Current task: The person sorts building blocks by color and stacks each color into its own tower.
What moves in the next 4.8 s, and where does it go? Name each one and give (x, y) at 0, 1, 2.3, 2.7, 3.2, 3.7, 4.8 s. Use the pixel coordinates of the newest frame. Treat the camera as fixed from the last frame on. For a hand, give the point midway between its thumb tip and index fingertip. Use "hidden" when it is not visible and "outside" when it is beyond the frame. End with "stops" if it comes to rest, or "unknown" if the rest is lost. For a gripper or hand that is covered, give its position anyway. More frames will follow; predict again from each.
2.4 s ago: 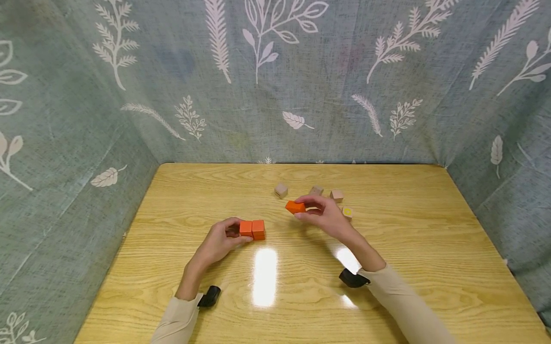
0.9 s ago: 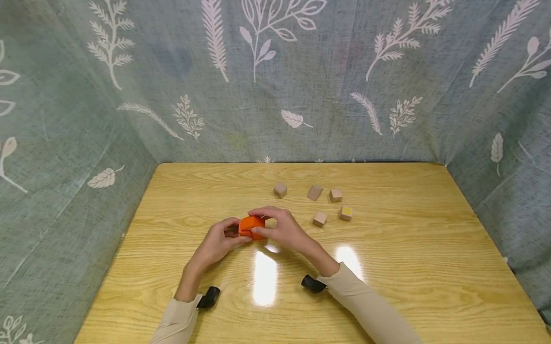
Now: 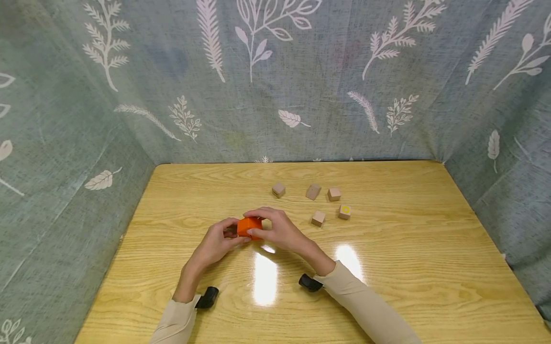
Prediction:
left hand: (241, 235) (242, 226) (285, 233) (296, 230) (306, 224) (313, 217) (316, 227)
right hand: (239, 225) (259, 223) (320, 216) (331, 216) (343, 216) (351, 216) (354, 216)

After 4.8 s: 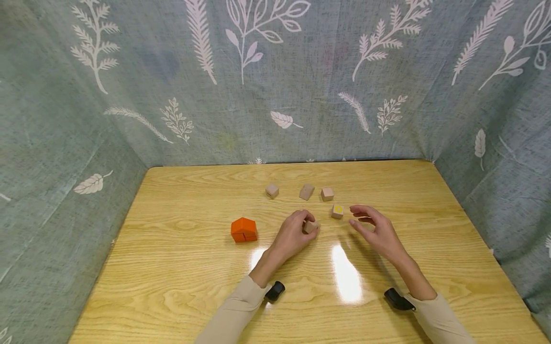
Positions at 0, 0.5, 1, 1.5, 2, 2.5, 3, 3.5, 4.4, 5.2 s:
plain wooden cube: (311, 227) (314, 235) stops
wooden cube with yellow top: (337, 211) (337, 211) (337, 211) (337, 211) (338, 211) (337, 218) (333, 228) (325, 236) stops
left hand: (310, 227) (311, 237) (309, 243) stops
right hand: (346, 216) (344, 216) (339, 212) (333, 209) (331, 211) (331, 219) (326, 230) (318, 237) (315, 238) (322, 202)

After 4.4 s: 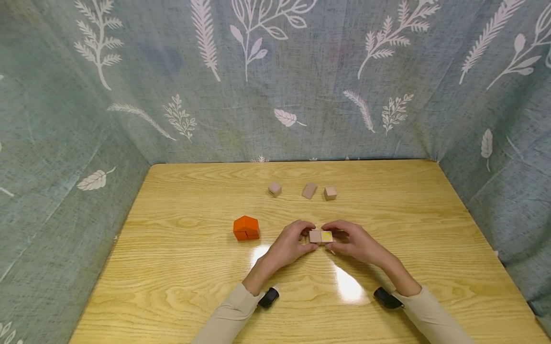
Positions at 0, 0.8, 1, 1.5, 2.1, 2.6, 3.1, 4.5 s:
plain wooden cube: (331, 193) (331, 193) (328, 193) (328, 193) (331, 198) (333, 205) (330, 215) (316, 233)
right hand: (318, 238) (325, 201) (326, 197) (324, 193) (324, 200) (325, 206) (322, 216) (309, 237)

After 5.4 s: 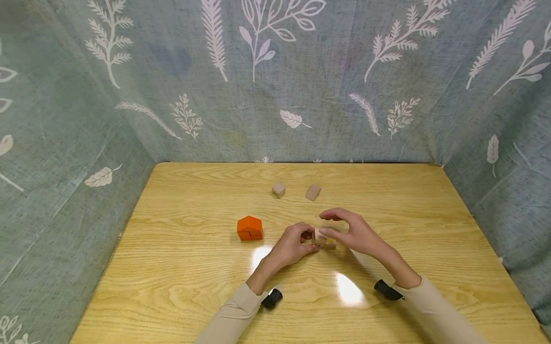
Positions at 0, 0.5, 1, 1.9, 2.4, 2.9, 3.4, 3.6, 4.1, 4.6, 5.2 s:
plain wooden cube: (278, 190) (278, 190) (278, 190) (278, 190) (279, 190) (283, 194) (295, 193) (299, 194) (310, 198) (323, 203) (336, 215)
right hand: (316, 225) (313, 202) (303, 191) (280, 189) (273, 192) (274, 197) (285, 196) (289, 197) (299, 200) (314, 203) (327, 216)

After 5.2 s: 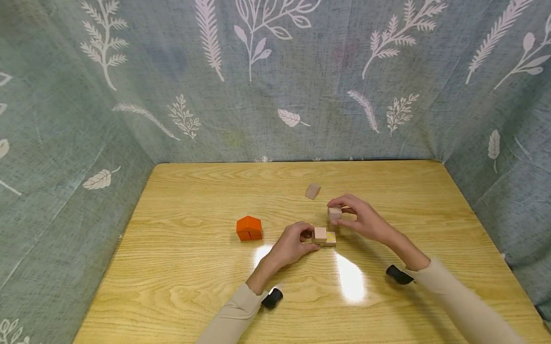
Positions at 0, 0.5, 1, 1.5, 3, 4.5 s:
plain wooden cube: (335, 214) (336, 229) (333, 233) stops
right hand: (326, 215) (327, 232) (323, 236) (322, 238) (323, 205) (306, 194)

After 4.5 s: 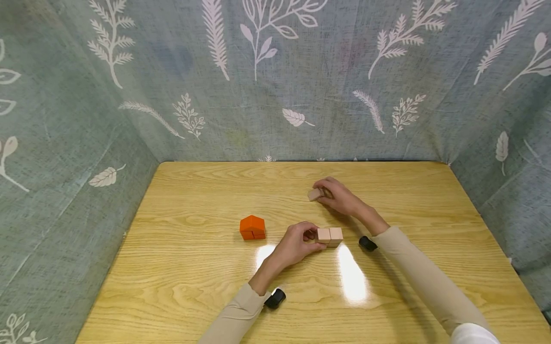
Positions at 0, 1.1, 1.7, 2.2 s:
wooden triangular roof block: (315, 193) (329, 204) (333, 218) (329, 231)
right hand: (310, 194) (326, 206) (330, 219) (327, 231)

